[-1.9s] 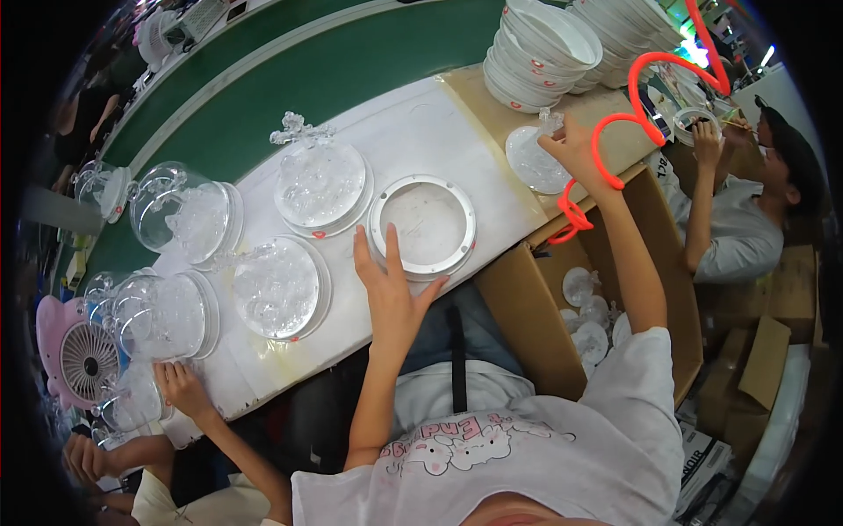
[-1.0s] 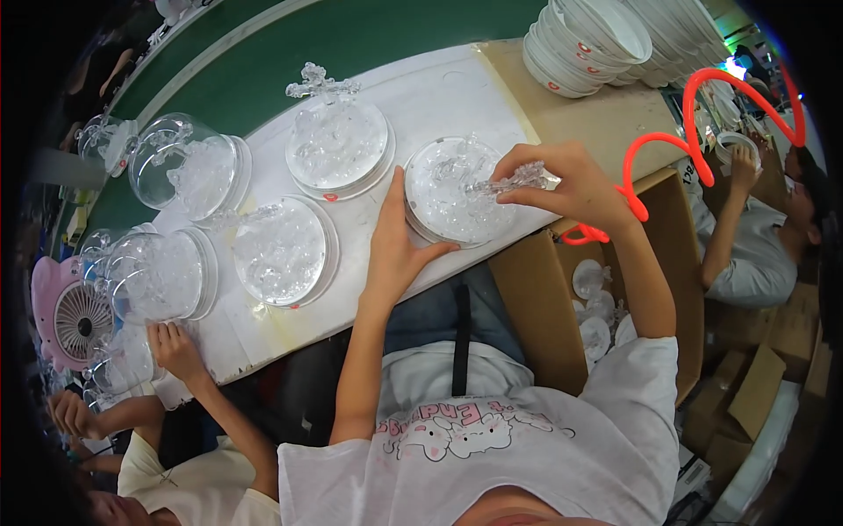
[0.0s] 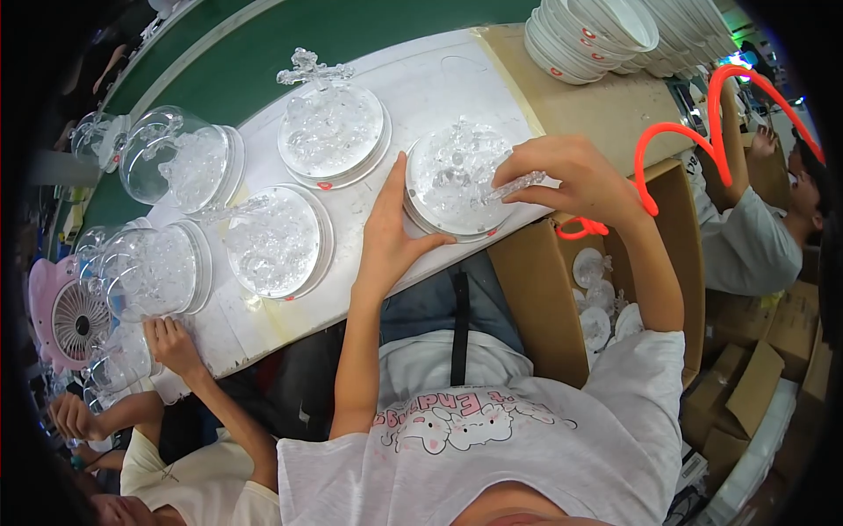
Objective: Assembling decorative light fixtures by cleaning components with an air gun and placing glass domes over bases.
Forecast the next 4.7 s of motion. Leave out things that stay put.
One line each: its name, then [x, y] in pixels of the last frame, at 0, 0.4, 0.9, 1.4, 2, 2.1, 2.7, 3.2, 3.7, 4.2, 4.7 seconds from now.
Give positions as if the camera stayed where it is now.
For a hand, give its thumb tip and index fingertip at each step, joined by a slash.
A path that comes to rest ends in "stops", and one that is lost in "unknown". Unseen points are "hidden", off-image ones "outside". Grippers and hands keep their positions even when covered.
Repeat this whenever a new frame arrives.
clear cross ornament on white disc: [464, 175] [460, 178] [459, 181] [463, 175] [463, 180] [459, 181] [479, 194] [473, 167] [474, 161] [457, 170] [463, 169]
left hand: [453, 240]/[405, 155] [448, 240]/[406, 157] [446, 240]/[405, 159] [450, 236]/[406, 156] [457, 234]/[407, 157] [455, 234]/[403, 158] [392, 182]/[449, 153] [406, 185]/[415, 149] [464, 234]/[410, 161] [463, 234]/[409, 161] [463, 234]/[416, 162]
right hand: [515, 198]/[506, 181] [507, 201]/[498, 184] [500, 203]/[486, 181] [505, 227]/[495, 125] [491, 191]/[501, 166] [499, 181]/[509, 158] [539, 209]/[542, 122] [538, 143]/[527, 108] [514, 118]/[504, 103] [476, 118]/[466, 106] [468, 121]/[455, 114]

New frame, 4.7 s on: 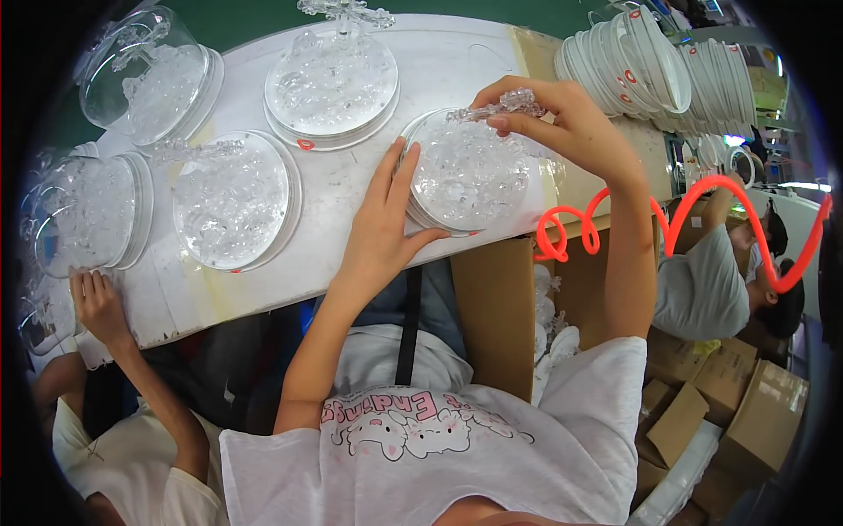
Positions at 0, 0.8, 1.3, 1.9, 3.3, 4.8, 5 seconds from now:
clear cross ornament on white disc: [470, 167] [470, 169] [475, 169] [474, 169] [411, 205] [455, 200] [455, 200]
white round ring base: [458, 176] [460, 177] [461, 177] [460, 176] [398, 205] [584, 292] [584, 292]
clear cross ornament with white ring base: [236, 200] [236, 200] [236, 200] [236, 200] [235, 190] [503, 338] [503, 338]
blue air gun with orange coiled hose: hidden hidden hidden hidden hidden [468, 245] [445, 291]
right hand: [498, 120]/[484, 107] [502, 123]/[491, 110] [504, 119]/[494, 109] [493, 123]/[487, 111] [438, 246]/[448, 144] [458, 234]/[460, 236] [432, 276]/[432, 279]

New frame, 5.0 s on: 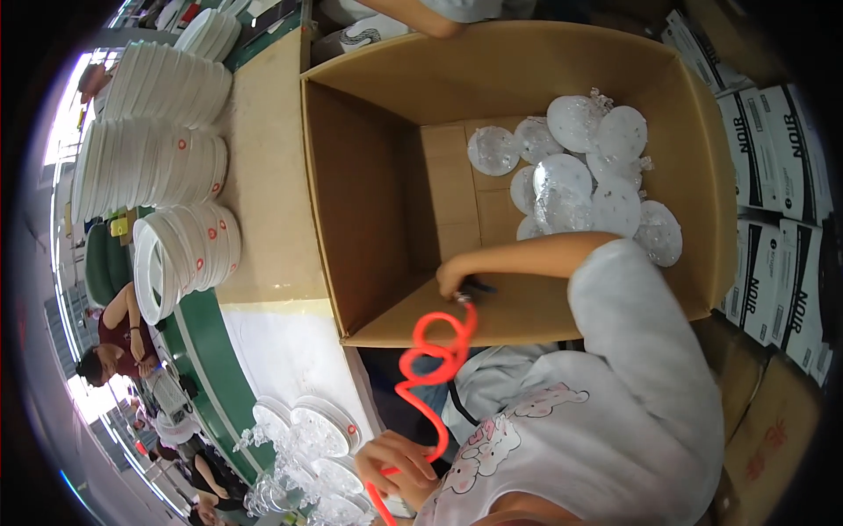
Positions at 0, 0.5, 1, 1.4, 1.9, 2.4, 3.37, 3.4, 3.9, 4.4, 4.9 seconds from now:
blue air gun with orange coiled hose: [470, 287] [541, 248] [554, 223] [550, 222] [542, 237] [555, 203] [555, 202] [555, 202] [522, 269] stops
clear cross ornament on white disc: [493, 150] [493, 150] [487, 152] [480, 167] [446, 175] [494, 213] [484, 210] [474, 204] [432, 211] [432, 210] [413, 208]
left hand: [374, 502]/[401, 496] [433, 204]/[438, 188] [493, 161]/[469, 156] [467, 157]/[465, 165] [417, 173]/[414, 182] [421, 193]/[438, 205] [464, 211]/[452, 184] [458, 206]/[443, 181] [429, 210]/[398, 198] [429, 210]/[399, 194] [415, 210]/[397, 194]
right hand: [447, 306]/[453, 301] [544, 273]/[522, 256] [557, 247]/[562, 228] [557, 247]/[559, 221] [546, 264]/[550, 241] [538, 227]/[528, 210] [547, 228]/[537, 202] [546, 229]/[537, 200] [532, 297]/[522, 274] [537, 296]/[523, 266] [539, 295]/[527, 268]

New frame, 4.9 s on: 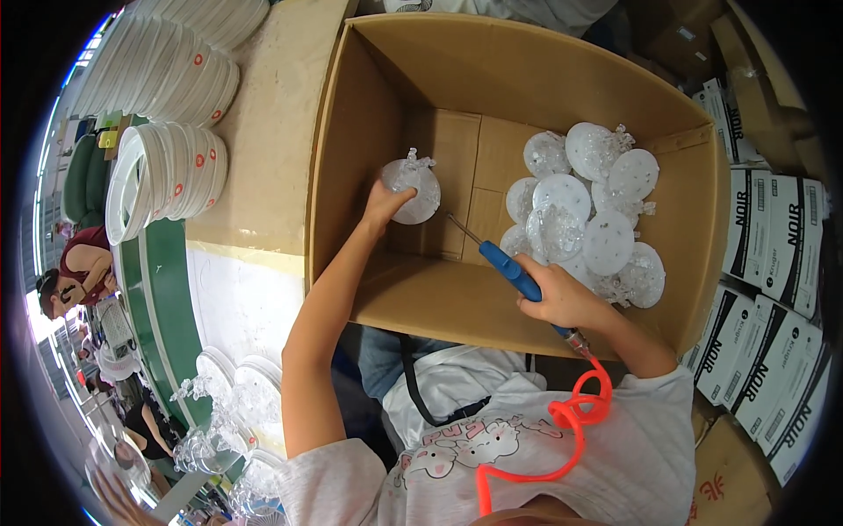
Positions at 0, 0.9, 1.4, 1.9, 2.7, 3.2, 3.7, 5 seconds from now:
blue air gun with orange coiled hose: [514, 272] [507, 282] [505, 289] [518, 270] [553, 236] [575, 234] [549, 243] [570, 221]
clear cross ornament on white disc: [411, 189] [420, 200] [419, 195] [416, 190] [433, 176] [237, 189] [244, 221] [244, 221]
clear cross ornament on white disc: [561, 209] [561, 209] [561, 209] [561, 209] [561, 209] [561, 209] [561, 209] [499, 225]
left hand: [414, 192]/[399, 172] [419, 195]/[402, 174] [415, 189]/[407, 182] [413, 187]/[405, 181] [420, 172]/[411, 159] [194, 206]/[195, 198] [194, 259]/[186, 257] [438, 214]/[450, 209]
right hand: [521, 305]/[515, 276] [517, 314]/[504, 279] [515, 316]/[506, 286] [523, 301]/[519, 271] [542, 267]/[536, 230] [555, 267]/[554, 227] [543, 278]/[543, 239] [547, 249]/[549, 217]

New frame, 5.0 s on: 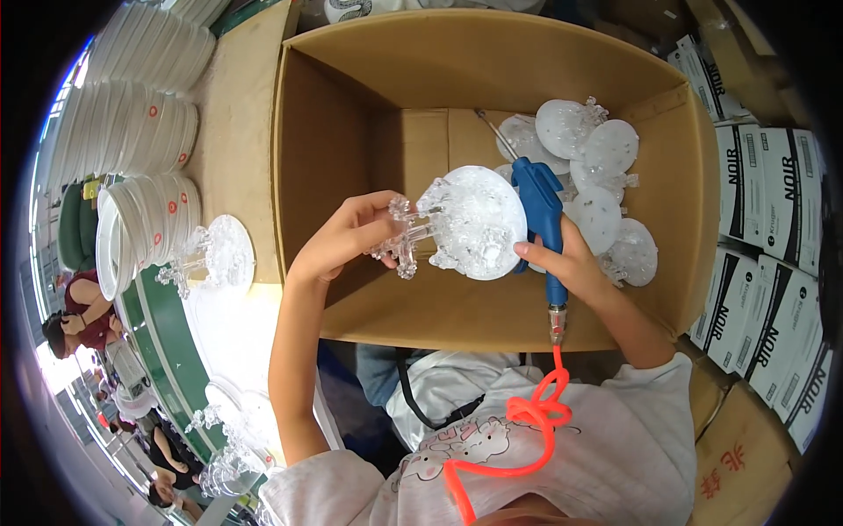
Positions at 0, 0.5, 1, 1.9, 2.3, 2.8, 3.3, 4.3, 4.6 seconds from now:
blue air gun with orange coiled hose: [543, 210] [555, 209] [499, 256] [486, 277] [485, 284] [486, 280] [497, 264] [490, 276] [494, 274]
clear cross ornament on white disc: [469, 224] [484, 227] [397, 158] [392, 191] [394, 189] [408, 197] [403, 189] [413, 189] [416, 185]
left hand: [401, 224]/[414, 216] [418, 200]/[457, 187] [379, 145]/[367, 141] [396, 172]/[377, 171] [395, 168]/[379, 169] [411, 174]/[378, 170] [399, 169]/[382, 168] [411, 170]/[387, 164] [411, 166]/[388, 161]
right hand: [520, 244]/[521, 208] [534, 242]/[525, 213] [502, 288]/[498, 264] [501, 302]/[488, 277] [498, 311]/[485, 278] [501, 310]/[489, 277] [505, 293]/[497, 264] [503, 303]/[496, 273] [506, 300]/[499, 270]

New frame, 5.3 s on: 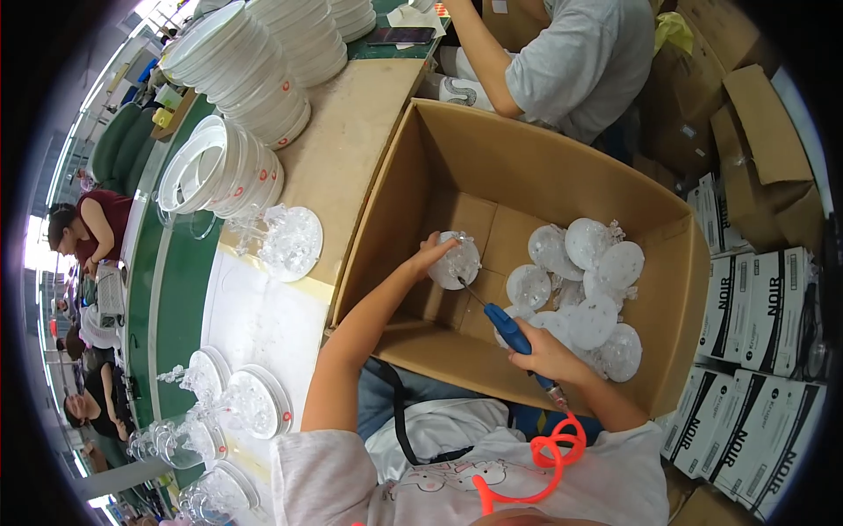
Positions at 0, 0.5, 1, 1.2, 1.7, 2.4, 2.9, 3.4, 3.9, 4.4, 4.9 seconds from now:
blue air gun with orange coiled hose: [511, 331] [519, 325] [520, 323] [512, 331] [512, 331] [514, 341] [502, 353] [496, 356] [491, 360] [493, 381] [490, 351]
clear cross ornament on white disc: [453, 260] [453, 260] [452, 252] [452, 253] [449, 250] [471, 228] [327, 162] [302, 173] [323, 171] stops
clear cross ornament on white disc: [593, 321] [593, 321] [593, 321] [593, 321] [593, 321] [593, 321] [593, 321] [593, 321] [593, 321] [587, 326] [527, 262]
left hand: [459, 243]/[434, 231] [461, 243]/[435, 232] [458, 236]/[435, 226] [459, 237]/[434, 227] [455, 236]/[431, 225] [456, 207]/[446, 197] [287, 130]/[307, 134] [252, 148]/[269, 142] [569, 278]/[558, 220] [613, 332]/[576, 295] [535, 260]/[517, 230]
right hand: [510, 360]/[507, 340] [515, 349]/[517, 333] [519, 348]/[518, 331] [514, 356]/[513, 338] [514, 356]/[512, 333] [510, 368]/[512, 341] [503, 382]/[506, 353] [502, 382]/[500, 355] [504, 386]/[508, 364] [499, 385]/[489, 372] [501, 379]/[501, 352]

